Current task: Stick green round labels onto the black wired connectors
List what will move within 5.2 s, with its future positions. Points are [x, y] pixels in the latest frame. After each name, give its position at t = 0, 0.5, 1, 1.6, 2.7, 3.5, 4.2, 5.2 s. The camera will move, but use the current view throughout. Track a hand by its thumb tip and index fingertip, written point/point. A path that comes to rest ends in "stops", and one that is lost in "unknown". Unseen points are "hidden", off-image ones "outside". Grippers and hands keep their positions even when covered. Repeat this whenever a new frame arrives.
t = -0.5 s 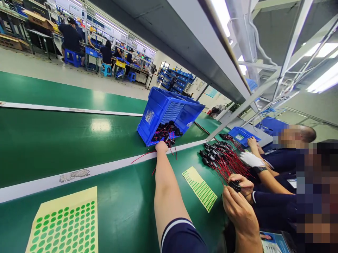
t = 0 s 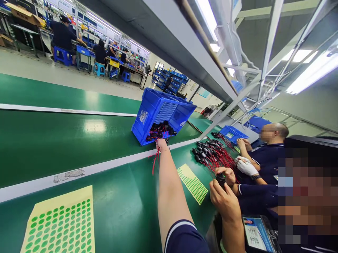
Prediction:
bunch of black wired connectors: [150, 149] [143, 166] [136, 198] [133, 201] stops
black wired connector: hidden hidden hidden [140, 219] outside outside outside outside

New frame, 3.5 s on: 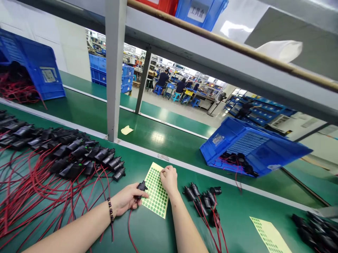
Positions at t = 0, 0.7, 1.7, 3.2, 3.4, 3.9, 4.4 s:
black wired connector: [141, 188] [141, 192] [143, 199] [142, 194] [115, 173] [87, 162] hidden
green round label: hidden [154, 192] [148, 197] hidden hidden hidden hidden
left hand: [145, 193]/[146, 190] [148, 201]/[146, 189] [149, 204]/[148, 196] [143, 202]/[146, 191] [116, 181]/[118, 169] [90, 153]/[84, 148] [127, 171]/[125, 158]
right hand: [163, 172]/[161, 174] [156, 188]/[156, 194] [150, 200]/[149, 203] [150, 194]/[151, 189] [150, 193]/[150, 191] [149, 193]/[149, 194] [154, 192]/[153, 194]

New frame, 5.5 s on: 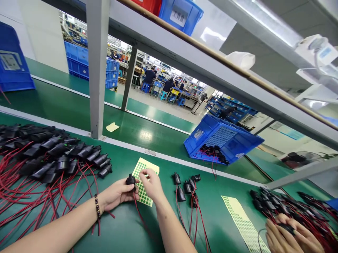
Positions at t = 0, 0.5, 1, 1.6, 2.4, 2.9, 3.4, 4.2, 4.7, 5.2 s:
green round label: hidden hidden [141, 176] [136, 184] [135, 183] [134, 182] [135, 182] hidden hidden hidden
left hand: [136, 184]/[139, 182] [134, 181]/[134, 180] [137, 186]/[133, 182] [136, 187]/[137, 182] [133, 188]/[136, 182] [132, 188]/[136, 182] [132, 189]/[136, 182] [132, 189]/[136, 182] [132, 190]/[137, 180] [132, 192]/[137, 183]
right hand: [143, 174]/[141, 173] [148, 164]/[146, 166] [145, 173]/[143, 177] [139, 183]/[137, 188] [137, 184]/[138, 188] [137, 184]/[138, 188] [138, 184]/[138, 189] [136, 186]/[138, 180] [136, 187]/[136, 179] [136, 189]/[136, 182]

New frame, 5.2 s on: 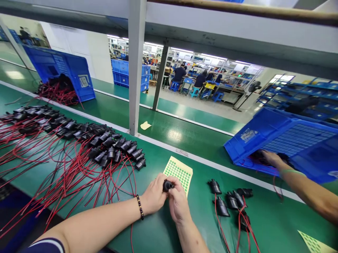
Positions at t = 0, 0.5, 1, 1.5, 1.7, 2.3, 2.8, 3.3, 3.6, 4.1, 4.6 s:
black wired connector: [167, 186] [168, 184] [105, 148] [101, 139] [102, 146] hidden hidden hidden hidden hidden hidden
black wired connector: [214, 186] [214, 186] [214, 186] [214, 186] [214, 186] [214, 186] [207, 181] [160, 175] [161, 176] stops
left hand: [165, 192]/[170, 184] [165, 189]/[171, 180] [111, 150]/[108, 143] [103, 145]/[101, 132] [103, 151]/[103, 140] [143, 156]/[143, 143] [169, 181]/[171, 176] [165, 179]/[164, 177] [166, 180]/[165, 179] stops
right hand: [169, 190]/[169, 182] [170, 186]/[168, 178] [168, 185]/[168, 181] [171, 184]/[171, 183] [171, 183]/[170, 184] [182, 184]/[179, 180] [204, 184]/[204, 179] [182, 166]/[178, 166] [179, 166]/[176, 167] stops

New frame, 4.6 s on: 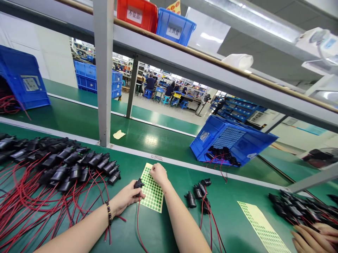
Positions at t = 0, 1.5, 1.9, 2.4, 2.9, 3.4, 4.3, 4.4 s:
black wired connector: [138, 186] [138, 189] [139, 189] [139, 189] [140, 190] [142, 193] [112, 170] [85, 159]
green round label: [151, 170] [143, 190] [142, 189] [143, 189] hidden hidden hidden hidden
left hand: [142, 188]/[142, 186] [142, 194]/[142, 185] [141, 194]/[143, 185] [140, 195]/[143, 185] [140, 195]/[143, 186] [139, 198]/[145, 190] [109, 174]/[112, 163] [90, 162]/[87, 154]
right hand: [154, 170]/[152, 172] [146, 190]/[144, 194] [145, 191]/[143, 194] [145, 191]/[146, 195] [145, 191]/[145, 186] [144, 198]/[147, 193] [146, 188]/[146, 185] [145, 189]/[144, 187]

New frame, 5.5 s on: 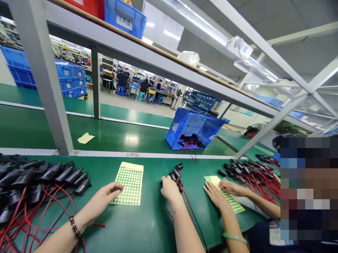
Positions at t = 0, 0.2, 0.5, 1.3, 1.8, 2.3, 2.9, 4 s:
black wired connector: [164, 183] [131, 184] [108, 187] [110, 183] [111, 185] stops
green round label: hidden hidden hidden [124, 168] [116, 185] [116, 185] [116, 185] hidden
left hand: [122, 191]/[124, 188] [121, 191]/[126, 185] [117, 184]/[117, 186] [116, 185]/[116, 182] [115, 190]/[116, 178] [114, 191]/[117, 181] [115, 191]/[117, 182] [116, 188]/[118, 179]
right hand: [163, 189]/[160, 182] [132, 191]/[130, 179] [127, 166]/[125, 167] [125, 169]/[125, 171] [119, 184]/[119, 188] [118, 186]/[117, 189] [118, 188]/[118, 190] [124, 182]/[123, 176]

